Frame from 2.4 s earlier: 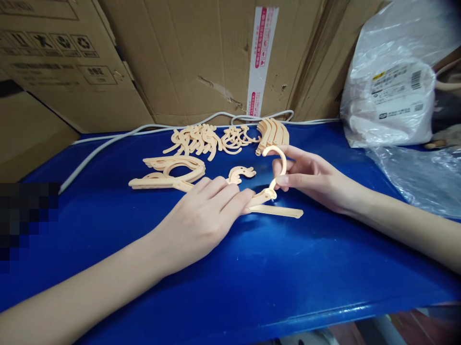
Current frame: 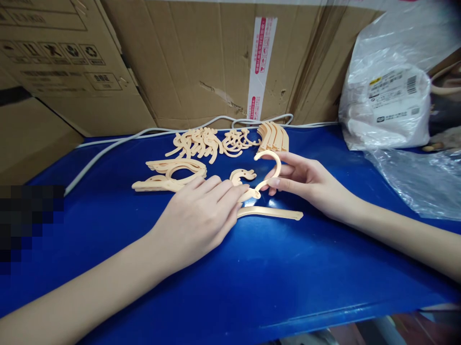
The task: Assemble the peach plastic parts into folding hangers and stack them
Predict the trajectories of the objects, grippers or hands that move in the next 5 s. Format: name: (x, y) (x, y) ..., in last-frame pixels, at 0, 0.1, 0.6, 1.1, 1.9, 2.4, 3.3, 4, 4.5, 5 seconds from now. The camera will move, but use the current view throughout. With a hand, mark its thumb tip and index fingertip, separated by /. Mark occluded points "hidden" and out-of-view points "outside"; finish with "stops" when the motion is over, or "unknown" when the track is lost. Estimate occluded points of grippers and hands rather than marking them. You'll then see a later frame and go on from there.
peach plastic hanger hook: (278, 163) (276, 164) (266, 167) (232, 161) (233, 165) (241, 165) (241, 168) (243, 173) (244, 173) (241, 171)
peach plastic curved hanger arm: (220, 196) (220, 197) (206, 201) (204, 231) stops
peach plastic curved hanger arm: (267, 211) (267, 211) (267, 211) (264, 210) (266, 201) (271, 200) (266, 203) (264, 201) (262, 201) (262, 205)
left hand: (240, 202)/(245, 190) (239, 204)/(245, 192) (242, 197)/(239, 205) (237, 192)/(233, 198) (241, 198)/(237, 197) (242, 198)/(243, 196) (242, 195)/(242, 200) (241, 199)/(248, 198) (243, 202)/(248, 201) (242, 199)/(242, 201)
right hand: (266, 184)/(255, 160) (267, 186)/(255, 163) (262, 199)/(251, 180) (259, 222)/(254, 207) (270, 199)/(262, 205) (262, 211)/(259, 205) (262, 209)/(248, 201) stops

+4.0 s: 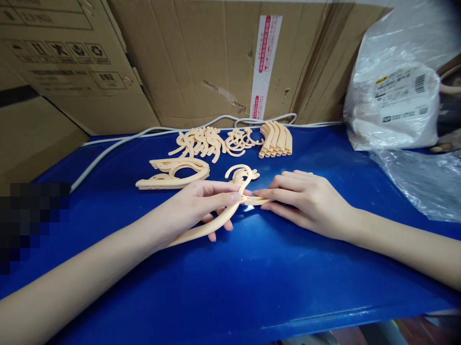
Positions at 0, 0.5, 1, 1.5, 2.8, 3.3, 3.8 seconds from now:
peach plastic hanger hook: (248, 172) (249, 172) (246, 169) (247, 168) (249, 163) (253, 162) (254, 164)
peach plastic curved hanger arm: (209, 228) (212, 230) (209, 230) (209, 228) (214, 221) (217, 217) (213, 214)

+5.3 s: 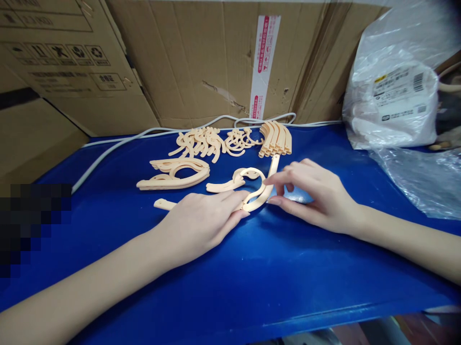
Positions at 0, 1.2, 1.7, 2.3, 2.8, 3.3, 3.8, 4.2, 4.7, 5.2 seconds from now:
peach plastic hanger hook: (261, 177) (262, 172) (265, 172) (264, 176) (263, 176) (272, 169) (275, 177) (276, 174) (276, 174) (273, 178)
peach plastic curved hanger arm: (205, 208) (269, 207) (271, 198) (270, 198) (264, 199) (265, 203) (272, 205) (270, 207) (271, 208) (268, 205)
peach plastic curved hanger arm: (270, 183) (269, 161) (269, 164) (269, 168) (265, 171) (281, 159) (285, 165) (283, 162) (285, 162) (283, 166)
small peach plastic hanger end clip: (241, 172) (241, 172) (240, 178) (239, 183) (237, 181) (237, 179) (235, 190) (243, 203) (244, 209) (244, 208)
left hand: (242, 209)/(243, 206) (246, 210)/(246, 207) (248, 207)/(246, 179) (233, 197)/(236, 190) (220, 192)/(242, 171) (219, 188)/(235, 180) (237, 194)/(234, 199) (240, 206)/(241, 214) (252, 216)/(238, 217) (244, 208)/(232, 215)
right hand: (271, 200)/(264, 186) (280, 177)/(276, 178) (281, 172)/(274, 175) (280, 174)/(274, 178) (267, 195)/(258, 188) (266, 208)/(264, 204) (270, 211)/(261, 201) (269, 213)/(255, 200) (271, 216)/(270, 207) (268, 211)/(273, 211)

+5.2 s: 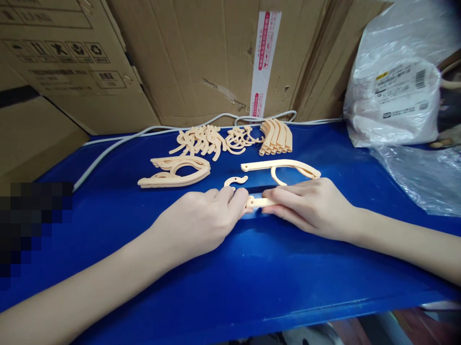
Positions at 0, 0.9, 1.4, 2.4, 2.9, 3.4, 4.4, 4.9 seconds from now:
peach plastic hanger hook: (274, 174) (271, 180) (271, 180) (269, 179) (267, 178) (269, 173) (261, 174) (258, 165)
peach plastic curved hanger arm: (269, 201) (268, 204) (267, 207) (268, 209) (267, 211) (268, 203) (273, 203) (269, 209)
peach plastic curved hanger arm: (283, 163) (277, 171) (279, 170) (276, 168) (275, 167) (276, 162) (262, 164) (265, 158)
small peach plastic hanger end clip: (245, 204) (244, 208) (241, 212) (239, 216) (238, 220) (239, 212) (236, 215) (232, 200)
left hand: (245, 204)/(233, 211) (246, 209)/(231, 211) (247, 210)/(228, 216) (249, 212)/(228, 221) (250, 216)/(227, 224) (252, 207)/(229, 214) (238, 213)/(224, 219) (236, 217)/(237, 215)
right hand: (268, 207)/(273, 207) (267, 213)/(269, 211) (266, 214)/(273, 213) (266, 216)/(272, 214) (265, 217)/(272, 216) (267, 209)/(266, 205) (278, 173)/(269, 175) (278, 172)/(267, 174)

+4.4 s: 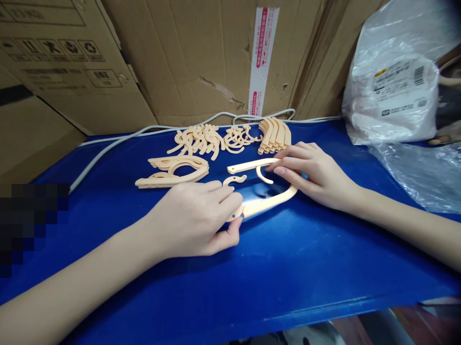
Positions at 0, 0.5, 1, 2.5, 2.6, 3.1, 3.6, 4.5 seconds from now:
peach plastic hanger hook: (259, 172) (257, 164) (259, 161) (261, 159) (260, 159) (259, 162) (254, 169) (258, 199)
peach plastic curved hanger arm: (272, 202) (268, 209) (268, 206) (266, 209) (265, 209) (265, 209) (268, 208) (265, 215)
peach plastic curved hanger arm: (261, 163) (263, 156) (267, 153) (269, 150) (268, 150) (267, 156) (261, 160) (260, 184)
small peach plastic hanger end clip: (235, 215) (230, 199) (245, 191) (253, 202) (252, 202) (256, 204) (254, 205) (252, 208)
left hand: (237, 213)/(222, 219) (234, 217)/(236, 215) (229, 202)/(239, 213) (248, 220)/(245, 212) (247, 219)/(244, 214) (245, 218)/(252, 212) (242, 216)/(244, 221) (244, 215)/(246, 222)
right hand: (277, 171)/(268, 174) (277, 170)/(266, 173) (277, 167)/(268, 170) (274, 170)/(267, 168) (275, 170)/(267, 167) (274, 170)/(267, 168) (274, 175)/(263, 173) (274, 191)/(263, 197)

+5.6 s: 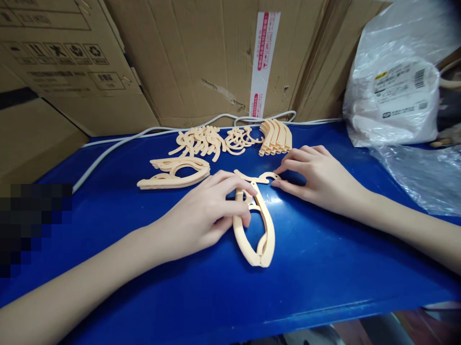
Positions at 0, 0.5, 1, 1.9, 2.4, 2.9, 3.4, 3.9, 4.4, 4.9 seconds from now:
peach plastic hanger hook: (261, 240) (251, 204) (236, 194) hidden hidden hidden hidden hidden hidden hidden
peach plastic curved hanger arm: (241, 235) (232, 228) (220, 189) (220, 183) (220, 179) (218, 181) stops
peach plastic curved hanger arm: (268, 222) (264, 219) (239, 206) (241, 215) (246, 202) (246, 204) (245, 206) (245, 208) stops
small peach plastic hanger end clip: (249, 198) (250, 191) (243, 184) hidden hidden hidden hidden hidden hidden hidden
small peach plastic hanger end clip: (265, 176) (291, 157) (290, 174) (292, 180) (284, 190) (285, 196) (284, 200) (284, 201) (285, 203) (285, 206)
left hand: (235, 208)/(246, 228) (245, 202)/(249, 202) (229, 190)/(234, 188) (249, 218)/(244, 220) (252, 206)/(244, 210) (250, 207)/(251, 208) (249, 209)/(250, 210) (251, 212)/(249, 215) (251, 213)/(247, 217) (251, 217)/(243, 220)
right hand: (274, 182)/(275, 178) (294, 148)/(300, 156) (280, 173)/(281, 182) (276, 190)/(285, 193) (276, 189)/(284, 200) (273, 202)/(276, 208) (274, 203)/(270, 200) (274, 205)/(265, 200) (273, 208)/(268, 199) (272, 210)/(271, 206)

